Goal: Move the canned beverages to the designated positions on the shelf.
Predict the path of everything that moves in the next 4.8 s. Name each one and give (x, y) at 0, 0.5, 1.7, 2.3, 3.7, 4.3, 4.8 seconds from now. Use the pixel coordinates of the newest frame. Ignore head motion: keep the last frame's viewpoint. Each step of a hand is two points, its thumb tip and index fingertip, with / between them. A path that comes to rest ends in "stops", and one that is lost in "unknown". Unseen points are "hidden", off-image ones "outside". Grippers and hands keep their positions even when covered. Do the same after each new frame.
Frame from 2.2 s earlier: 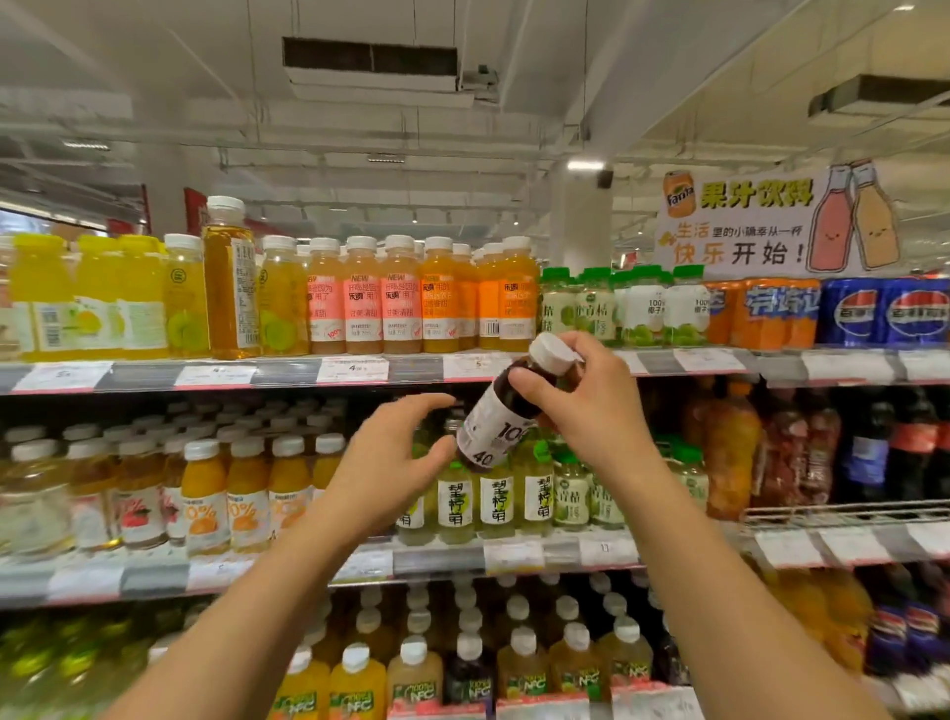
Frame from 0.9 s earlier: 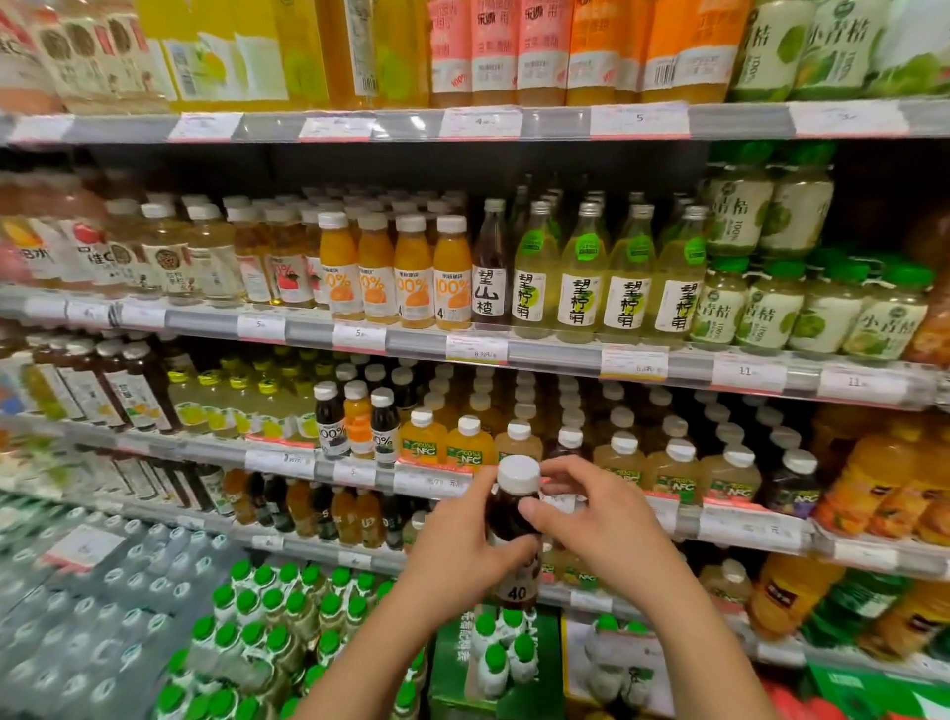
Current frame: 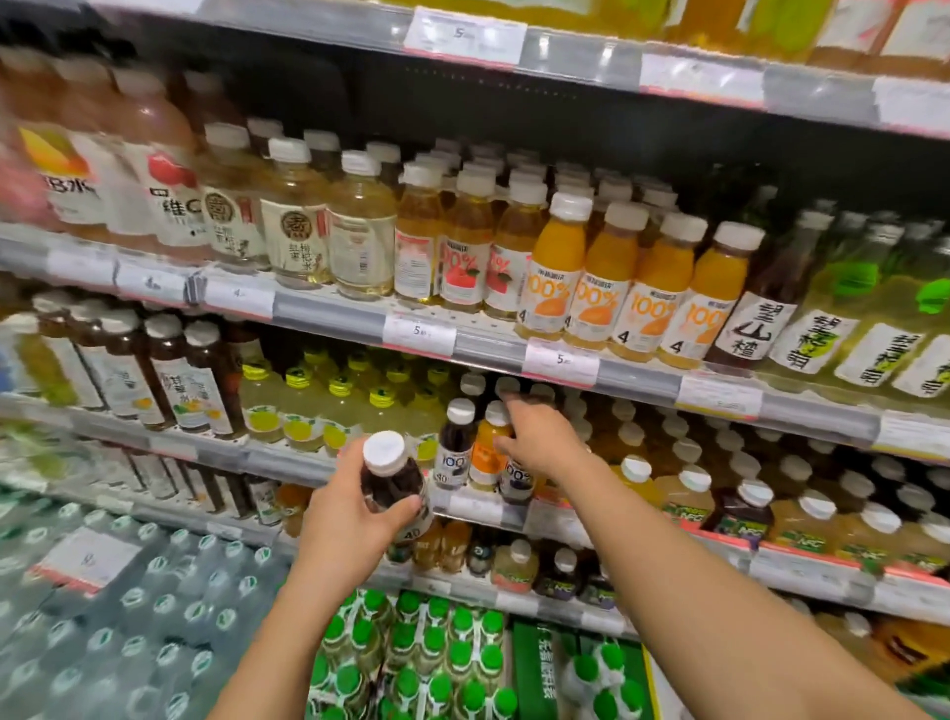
dark juice bottle with white 100% label: (396, 490) (406, 498) (488, 445) (493, 450) (487, 455) stops
orange juice bottle with orange label: (490, 445) (484, 465) (638, 549) (634, 550) (736, 513) outside outside
left hand: (417, 501)/(384, 446) (427, 506)/(403, 459) (510, 453)/(485, 416) (506, 424)/(507, 415) (655, 471)/(655, 443) outside outside
right hand: (494, 439)/(505, 400) (497, 462)/(494, 433) (651, 541)/(662, 504) (647, 539)/(654, 503) (767, 498)/(779, 460) outside outside

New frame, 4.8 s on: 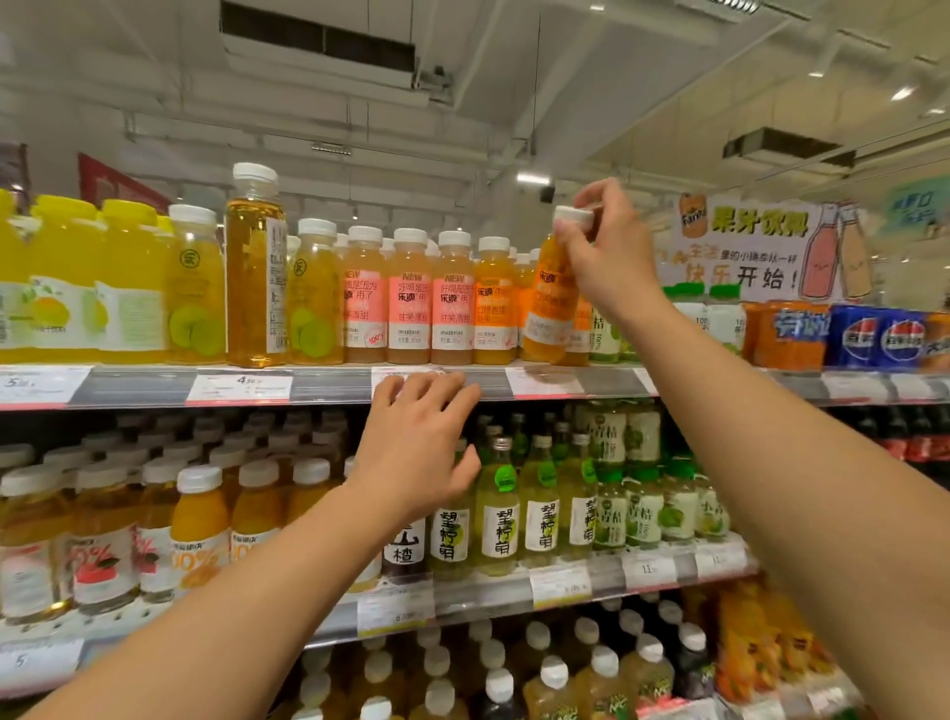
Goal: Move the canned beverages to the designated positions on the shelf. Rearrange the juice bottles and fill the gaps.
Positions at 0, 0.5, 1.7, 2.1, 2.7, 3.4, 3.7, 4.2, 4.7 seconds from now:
orange juice bottle with orange label: (555, 288) (531, 304) (536, 299) (536, 299) (536, 299) hidden hidden hidden hidden
left hand: (472, 448)/(469, 396) (475, 450)/(470, 397) (494, 448)/(480, 381) (392, 608)/(380, 548) outside outside outside outside outside
right hand: (562, 217)/(574, 204) (515, 286)/(548, 233) (546, 389)/(550, 369) (490, 510)/(487, 479) outside/(177, 626) outside outside outside outside

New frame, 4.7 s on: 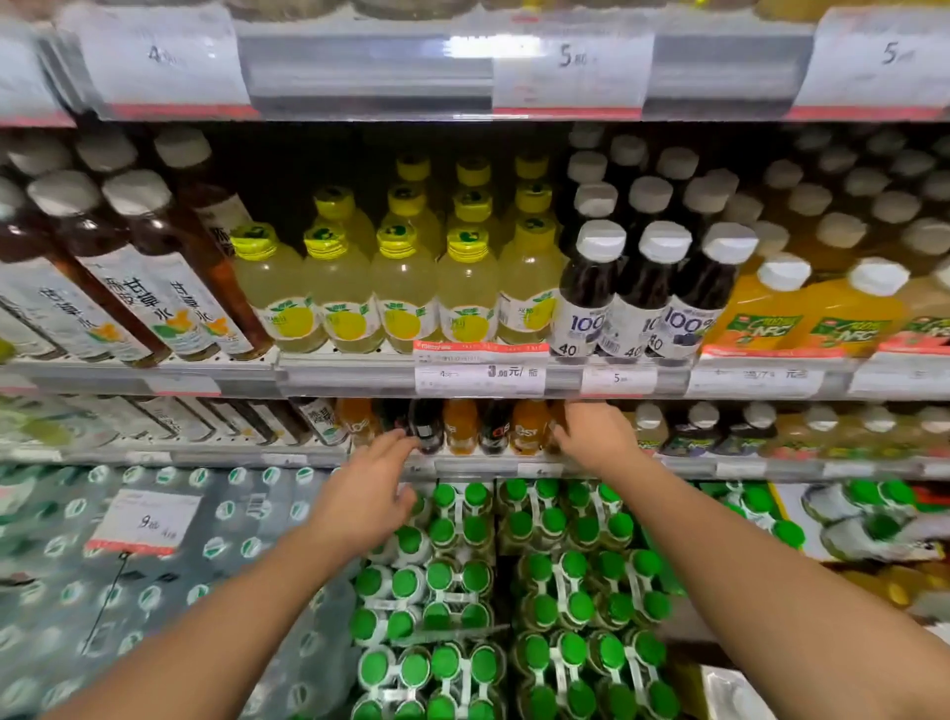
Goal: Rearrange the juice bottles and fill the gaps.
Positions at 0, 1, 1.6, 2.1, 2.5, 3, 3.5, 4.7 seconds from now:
small orange soda bottle: (561, 422) (564, 468) (446, 439) (450, 433) (453, 429) stops
small dark soda bottle: (426, 425) (431, 429) (374, 474) (347, 489) (349, 496) (388, 492) (478, 487) (563, 430)
left hand: (411, 487)/(417, 433) (419, 427)/(423, 426) (360, 484)/(359, 465) (335, 486)/(337, 468) (340, 484)/(339, 462) (386, 478)/(379, 455) (483, 474)/(473, 444) (431, 452)/(450, 400)
right hand: (557, 421)/(569, 416) (576, 478)/(574, 457) (455, 455)/(452, 436) (441, 425)/(430, 421) (430, 408)/(423, 385) (429, 469)/(418, 447) (461, 514)/(478, 476) (545, 420)/(574, 438)

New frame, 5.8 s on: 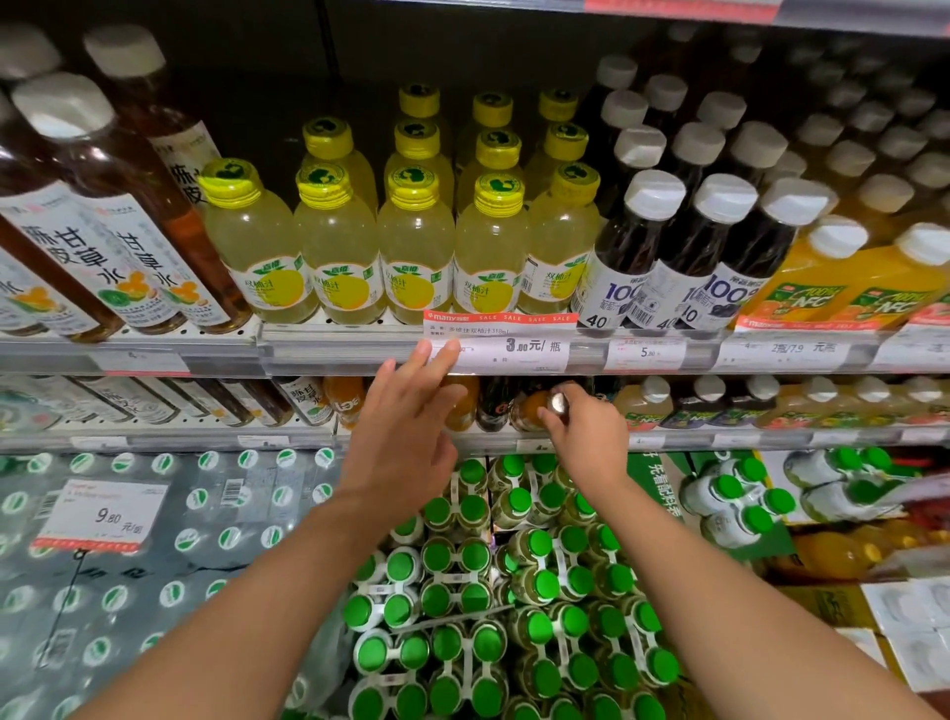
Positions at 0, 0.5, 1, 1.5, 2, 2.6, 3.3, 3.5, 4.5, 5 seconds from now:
small orange soda bottle: (537, 408) (519, 457) (471, 454) (370, 407) (357, 405) (359, 395) hidden hidden hidden hidden
small dark soda bottle: hidden (386, 397) (384, 403) (292, 431) (262, 472) (348, 454) (540, 407) (531, 405) (536, 413) (536, 413)
left hand: (440, 434)/(456, 403) (381, 402)/(368, 412) (384, 377)/(365, 389) (309, 424)/(294, 409) (275, 466)/(269, 449) (365, 436)/(358, 423) (412, 437)/(405, 362) (404, 446)/(404, 365) (414, 448)/(426, 402) (472, 134)/outside
right hand: (543, 408)/(559, 398) (532, 441)/(546, 440) (484, 446)/(495, 435) (388, 412)/(400, 399) (366, 382)/(390, 380) (386, 478)/(387, 427) (523, 426)/(550, 394) (517, 422)/(544, 412) (525, 446)/(518, 410) (801, 65)/outside

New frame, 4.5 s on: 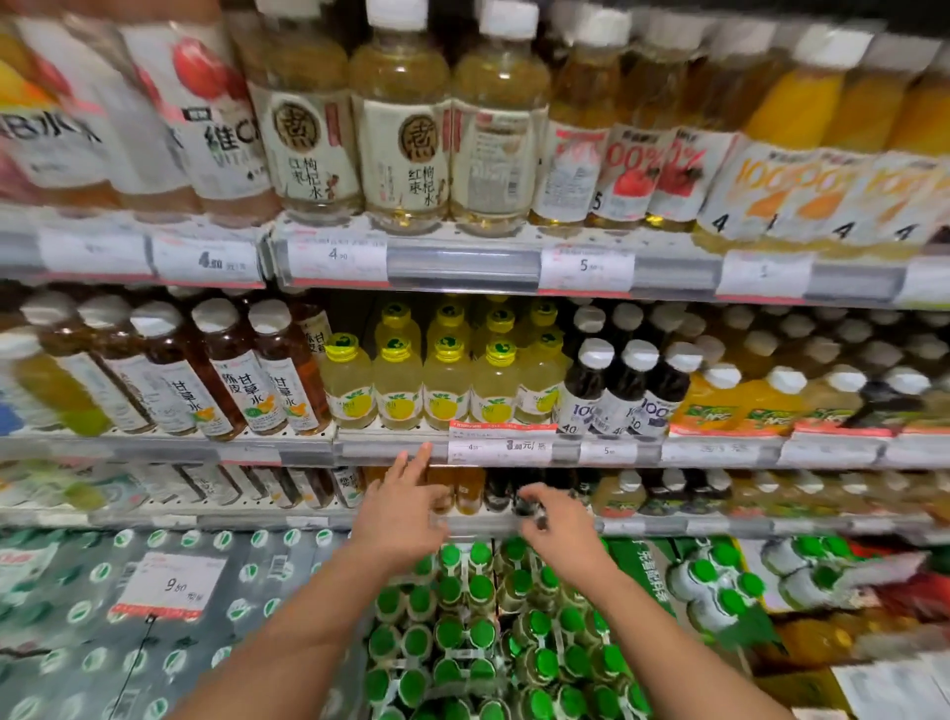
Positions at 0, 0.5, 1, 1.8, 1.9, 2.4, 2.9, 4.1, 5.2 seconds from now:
tall amber tea bottle: hidden outside outside outside outside outside outside (225, 563) outside
yellow-green juice bottle with white cap: (52, 386) (52, 386) (52, 386) (52, 386) (52, 386) (52, 386) (52, 386) (52, 386) outside
left hand: (443, 519)/(451, 486) (490, 364)/(498, 296) (504, 333)/(511, 259) outside outside outside (708, 284)/(723, 177) outside outside
right hand: (523, 520)/(518, 493) (622, 340)/(617, 299) (682, 239)/(677, 167) unknown

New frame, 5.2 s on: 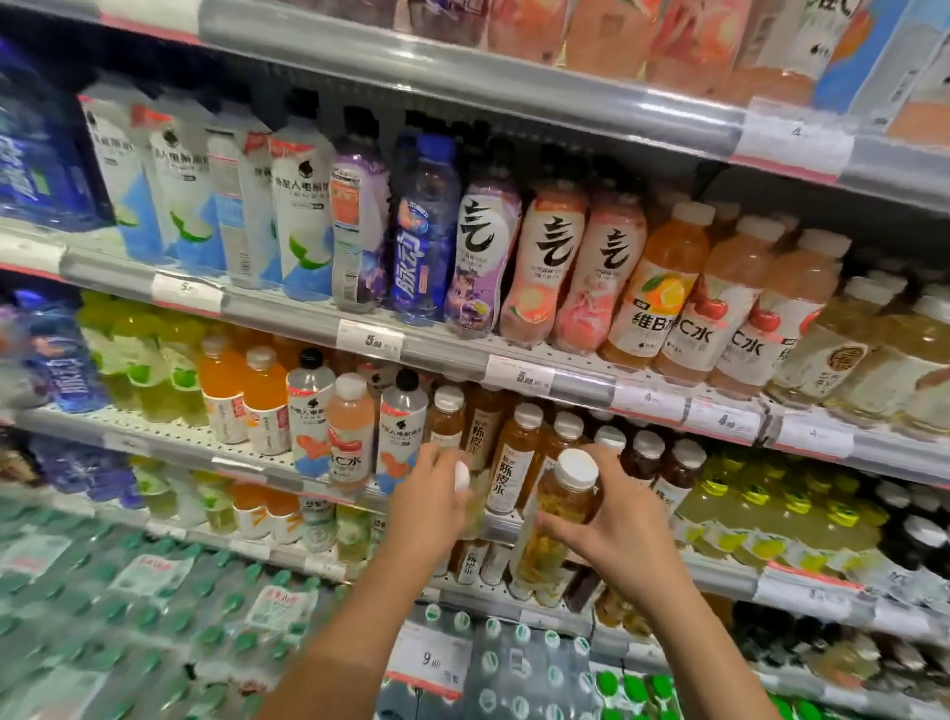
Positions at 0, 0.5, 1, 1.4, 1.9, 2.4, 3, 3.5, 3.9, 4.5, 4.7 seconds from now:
tall amber tea bottle: (552, 520) (481, 469) (471, 453) (473, 453) (473, 453) (473, 453) hidden hidden hidden hidden hidden
yellow-green juice bottle with white cap: (463, 500) (328, 549) (359, 568) (391, 574) (747, 644) outside outside outside outside outside outside
left hand: (468, 489)/(464, 457) (357, 522)/(354, 480) (385, 542)/(385, 497) (421, 543)/(409, 491) (728, 588)/(707, 532) outside outside outside outside outside outside
right hand: (532, 522)/(567, 463) (473, 478)/(491, 428) (494, 446)/(487, 401) (477, 518)/(479, 470) (667, 637)/(654, 544) outside outside outside outside outside outside

